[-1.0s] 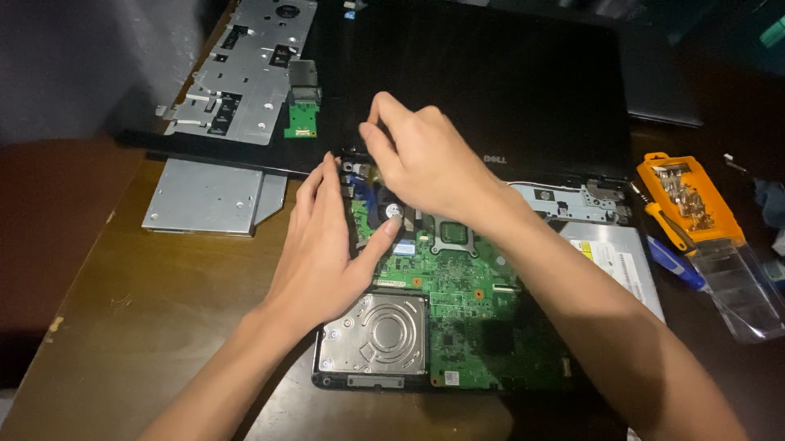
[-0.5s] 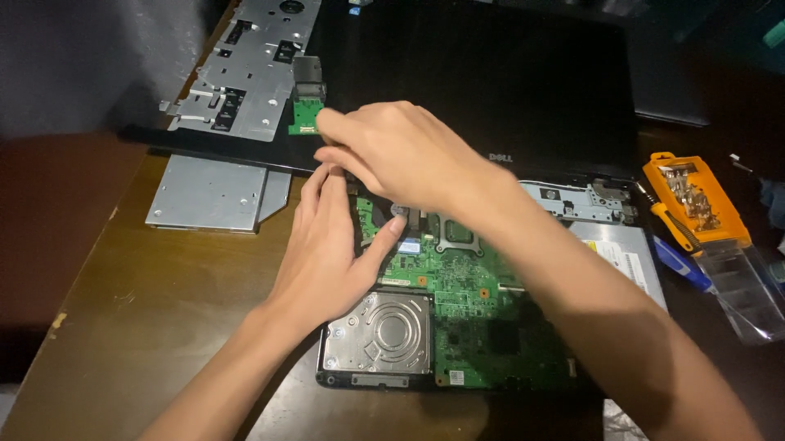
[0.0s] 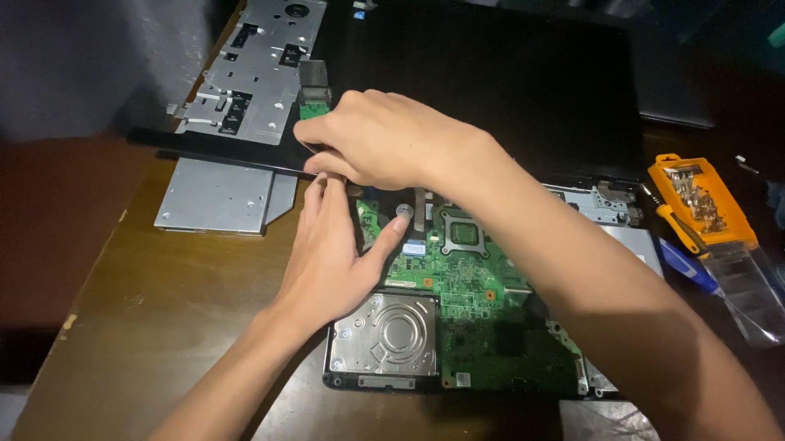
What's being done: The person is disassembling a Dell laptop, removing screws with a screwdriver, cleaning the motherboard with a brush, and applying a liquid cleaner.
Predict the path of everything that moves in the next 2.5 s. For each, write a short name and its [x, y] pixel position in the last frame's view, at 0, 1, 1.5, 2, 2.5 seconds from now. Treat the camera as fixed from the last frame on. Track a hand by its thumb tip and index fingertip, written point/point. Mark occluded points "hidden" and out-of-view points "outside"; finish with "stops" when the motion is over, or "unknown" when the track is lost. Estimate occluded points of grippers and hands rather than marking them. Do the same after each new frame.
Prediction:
small brush with blue bristles and black-yellow handle: [343, 173] [357, 176] [362, 169] [372, 172] [407, 146]
left hand: [400, 218]/[361, 167] [400, 220]/[337, 157] [404, 223]/[330, 152] stops
right hand: [306, 164]/[338, 154] [324, 151]/[344, 160] [330, 146]/[352, 153] [347, 145]/[368, 160] [415, 107]/[416, 122]

